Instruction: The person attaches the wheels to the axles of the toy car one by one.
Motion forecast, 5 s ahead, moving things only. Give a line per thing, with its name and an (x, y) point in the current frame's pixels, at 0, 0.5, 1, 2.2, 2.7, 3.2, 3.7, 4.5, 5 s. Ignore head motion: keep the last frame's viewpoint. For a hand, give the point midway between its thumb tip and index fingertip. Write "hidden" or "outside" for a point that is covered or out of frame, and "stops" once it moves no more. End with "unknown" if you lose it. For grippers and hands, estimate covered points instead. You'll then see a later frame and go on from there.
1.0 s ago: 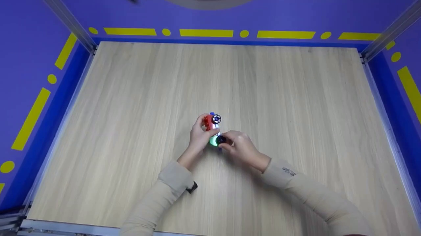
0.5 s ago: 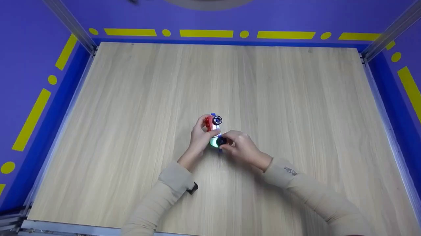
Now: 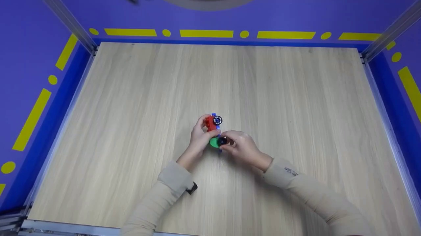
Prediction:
red and green toy block car with black wheels: (215, 132) (216, 132) (215, 132) (214, 133) (213, 134) (214, 135) (219, 136) (223, 138) (224, 139)
left hand: (217, 125) (217, 126) (217, 125) (216, 127) (215, 127) (215, 128) (223, 131) (229, 139) (230, 141)
right hand: (222, 145) (222, 145) (221, 145) (223, 147) (227, 143) (235, 136) (237, 130) (235, 136) (237, 140)

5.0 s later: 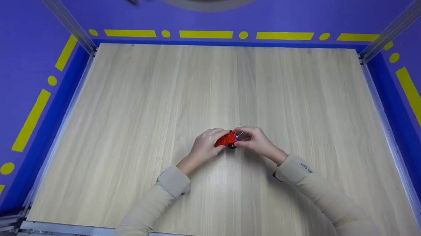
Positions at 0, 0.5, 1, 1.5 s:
red and green toy block car with black wheels: (224, 140) (230, 132) (236, 115) (239, 105)
left hand: (230, 141) (225, 132) (230, 116) (233, 106)
right hand: (236, 140) (245, 134) (250, 118) (251, 108)

